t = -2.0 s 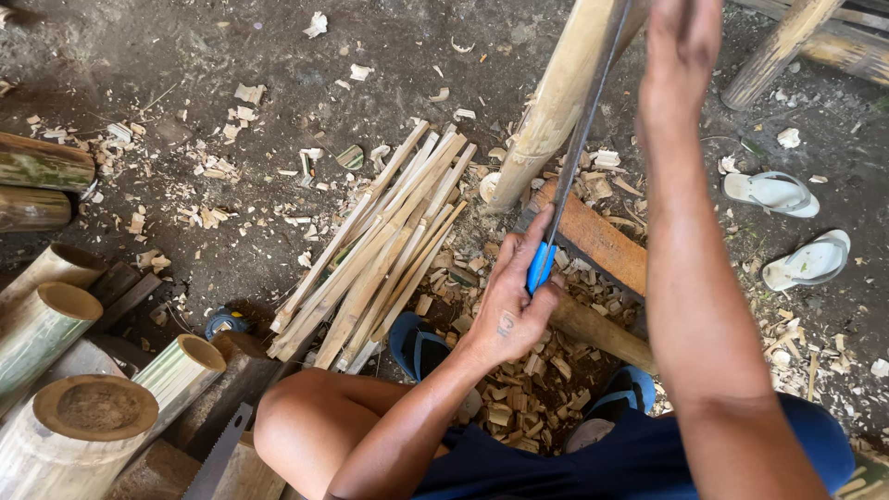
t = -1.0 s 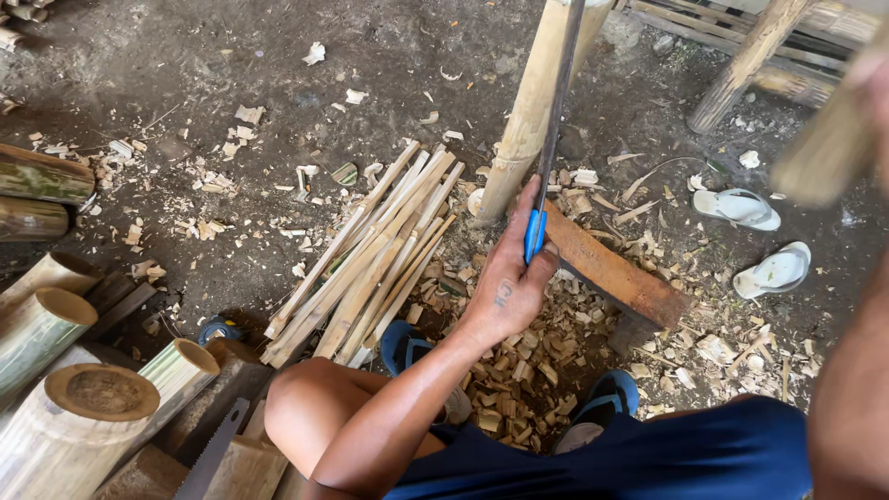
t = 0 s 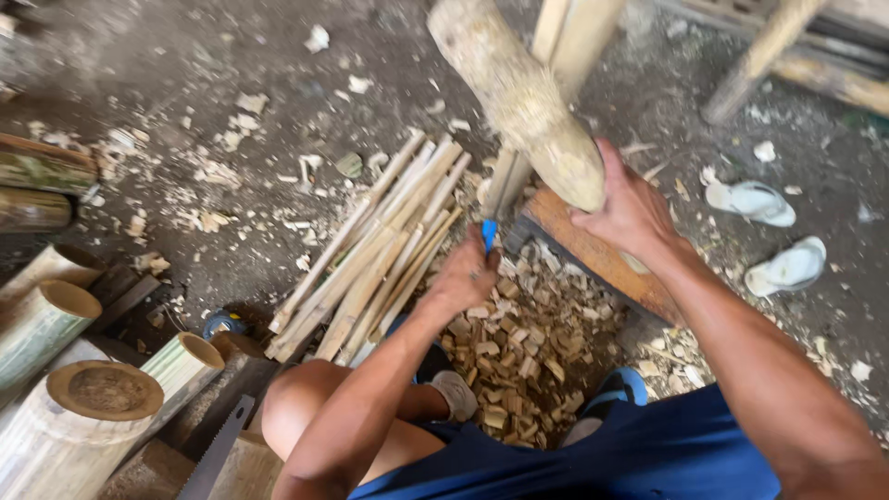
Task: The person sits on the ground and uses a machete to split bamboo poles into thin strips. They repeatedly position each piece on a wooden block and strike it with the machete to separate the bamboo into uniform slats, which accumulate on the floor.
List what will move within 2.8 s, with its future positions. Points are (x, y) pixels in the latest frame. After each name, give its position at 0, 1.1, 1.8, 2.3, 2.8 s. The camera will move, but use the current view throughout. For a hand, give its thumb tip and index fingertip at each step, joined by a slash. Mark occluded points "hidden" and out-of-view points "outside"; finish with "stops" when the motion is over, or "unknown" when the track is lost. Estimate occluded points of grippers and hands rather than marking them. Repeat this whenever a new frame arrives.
machete with blue handle: (500, 194) (480, 246) (497, 249) (531, 270) (531, 270)
wooden club mallet: (535, 118) (524, 190) (608, 306) stops
long pale bamboo section: (569, 62) (569, 62) (569, 62) (647, 83) hidden
thin bamboo strip: hidden hidden hidden (587, 99) (422, 233)
left hand: (495, 243)/(478, 219) (477, 285)/(469, 272) (502, 296)/(485, 271) (606, 125)/(587, 102) (401, 223)/(390, 216)
right hand: (569, 212)/(599, 127) (538, 270)/(567, 216) (600, 137)/(682, 87) (632, 98)/(680, 46) unknown

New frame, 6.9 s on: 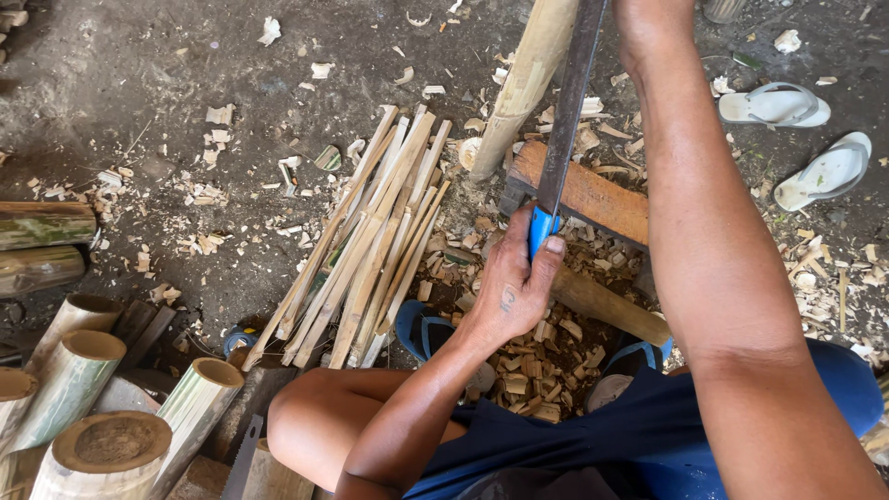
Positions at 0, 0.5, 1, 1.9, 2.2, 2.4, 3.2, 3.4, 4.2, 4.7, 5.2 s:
machete with blue handle: (565, 139) (561, 139) (563, 139) (548, 97) (538, 92) (540, 80) (448, 184) (456, 148) (465, 201) (470, 223) (495, 229)
wooden club mallet: (597, 301) (597, 301) (597, 301) (704, 84) outside outside (476, 109) (545, 109) (525, 118) (507, 207) (579, 283)
long pale bamboo section: hidden hidden (484, 99) (492, 50) stops
thin bamboo strip: hidden hidden hidden hidden hidden hidden hidden hidden hidden (507, 77) (519, 98)
left hand: (557, 240)/(548, 212) (551, 245)/(547, 223) (548, 247)/(544, 235) (538, 202)/(539, 196) (537, 200)/(538, 184) (539, 197)/(538, 179) (440, 233)/(428, 214) (440, 224)/(430, 216) (453, 248)/(437, 230) (464, 252)/(451, 245) (500, 276)/(473, 252)

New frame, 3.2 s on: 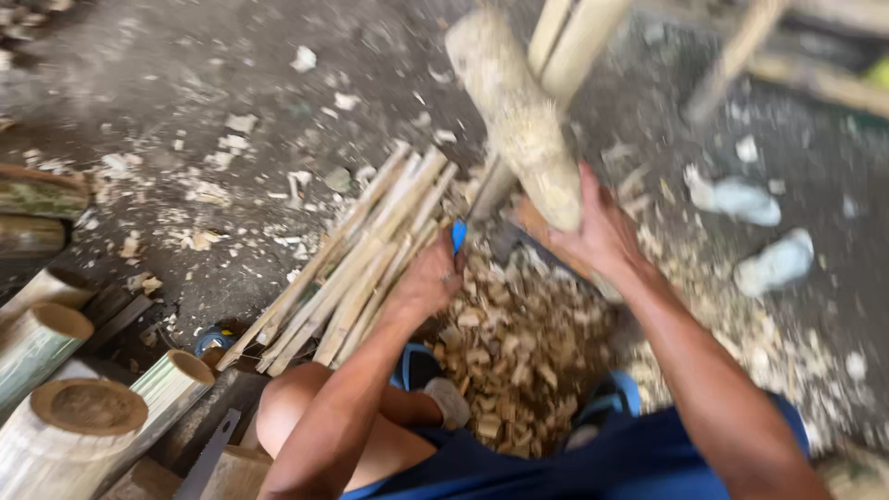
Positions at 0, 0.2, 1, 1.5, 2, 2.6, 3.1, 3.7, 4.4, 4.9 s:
machete with blue handle: (475, 201) (484, 174) (477, 226) (476, 249) (498, 258) (499, 284) (499, 284) (499, 284) (499, 284) (492, 290)
wooden club mallet: (528, 132) (585, 133) (555, 146) (514, 235) (578, 313) stops
long pale bamboo section: (576, 62) (576, 62) (576, 62) (576, 62) (576, 62) (616, 114) (624, 114) (587, 152) (535, 152) (526, 107)
thin bamboo strip: hidden hidden hidden (530, 127) (541, 144) (561, 175) (483, 267) (488, 113) (393, 219) (399, 232)
left hand: (463, 242)/(453, 224) (460, 237)/(451, 229) (461, 266)/(447, 248) (468, 274)/(456, 267) (499, 301)/(476, 275) (572, 181)/(573, 165) (475, 261)/(474, 267) (498, 146)/(483, 124) (433, 199)/(425, 166) (509, 340)/(488, 334)
right hand: (550, 221)/(588, 137) (575, 177)/(627, 96) (561, 201)/(611, 139) (546, 306)/(567, 260) (640, 162)/(707, 136) (602, 157)/(653, 126) (680, 104)/(726, 75) (613, 191)/(642, 175) (602, 201)/(629, 180) (542, 193)/(584, 120)

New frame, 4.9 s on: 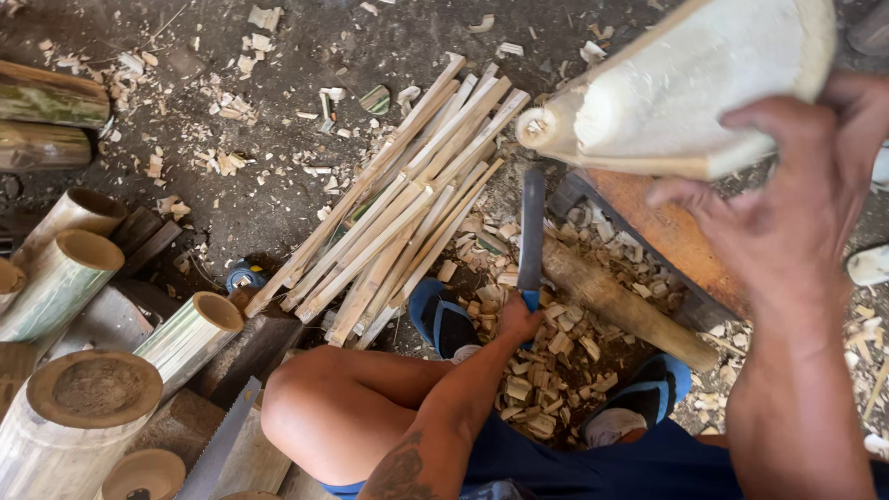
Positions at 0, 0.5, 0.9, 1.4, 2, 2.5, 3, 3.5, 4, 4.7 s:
machete with blue handle: (531, 253) (526, 169) (732, 137) (734, 112) (727, 115) (721, 120) (724, 134) (712, 103) (742, 139) (642, 93)
wooden club mallet: (618, 301) (618, 301) (618, 301) (618, 301) (618, 301) (618, 301) (618, 301) (654, 254) outside outside
long pale bamboo section: (681, 97) (727, 59) (742, 38) (724, 42) (715, 44) (719, 41) (701, 35) stops
left hand: (542, 309)/(519, 297) (549, 241)/(551, 229) (623, 311)/(620, 255) (641, 289)/(635, 248) (640, 288)/(633, 247) (639, 287)/(631, 248) (638, 291)/(641, 258) (649, 259)/(641, 219) (676, 286)/(659, 236) (586, 218)/(573, 190)
right hand: (643, 202)/(756, 96) outside outside outside outside outside (684, 155)/(740, 115) (648, 301)/(673, 265) outside (778, 162)/outside

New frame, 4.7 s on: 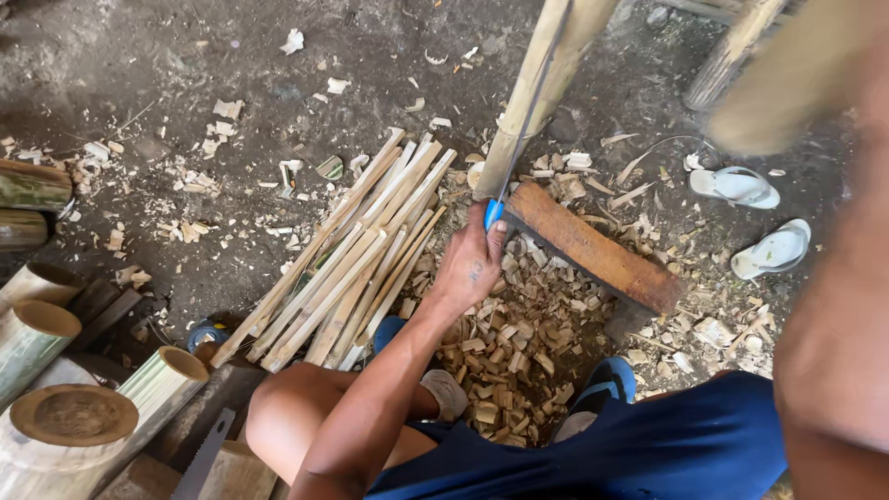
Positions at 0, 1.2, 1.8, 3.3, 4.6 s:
machete with blue handle: (522, 132) (482, 195) (481, 238) (495, 270) (495, 270)
wooden club mallet: (785, 83) (621, 91) (541, 288) (557, 311) (557, 311)
long pale bamboo section: (542, 83) (542, 83) (542, 83) (605, 149) (638, 109)
thin bamboo strip: hidden (511, 100) (511, 100) (416, 241) (453, 170)
left hand: (501, 221)/(492, 208) (468, 253)/(457, 237) (478, 280)/(463, 271) (378, 239)/(376, 246) (486, 141)/(487, 158)
right hand: (611, 164)/(677, 46) (576, 171)/(656, 101) (565, 315)/(578, 268) (684, 124)/(687, 134) (655, 100)/(669, 98)

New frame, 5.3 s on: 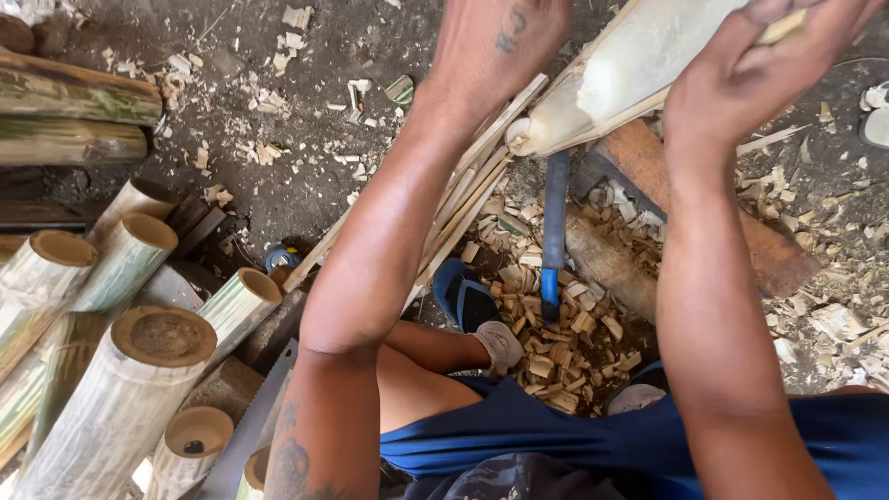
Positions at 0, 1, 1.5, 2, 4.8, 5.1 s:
machete with blue handle: (553, 233) (536, 246) (538, 238) (535, 236) (735, 133) (731, 136)
long pale bamboo section: (632, 69) hidden hidden (677, 104) hidden hidden
thin bamboo strip: (497, 128) (456, 198) (456, 198) (467, 185) hidden hidden
left hand: outside/(551, 6) (535, 289)/(523, 281) (536, 279)/(518, 267) (460, 188)/(463, 158) (657, 255)/(649, 205) (657, 256)/(649, 206)

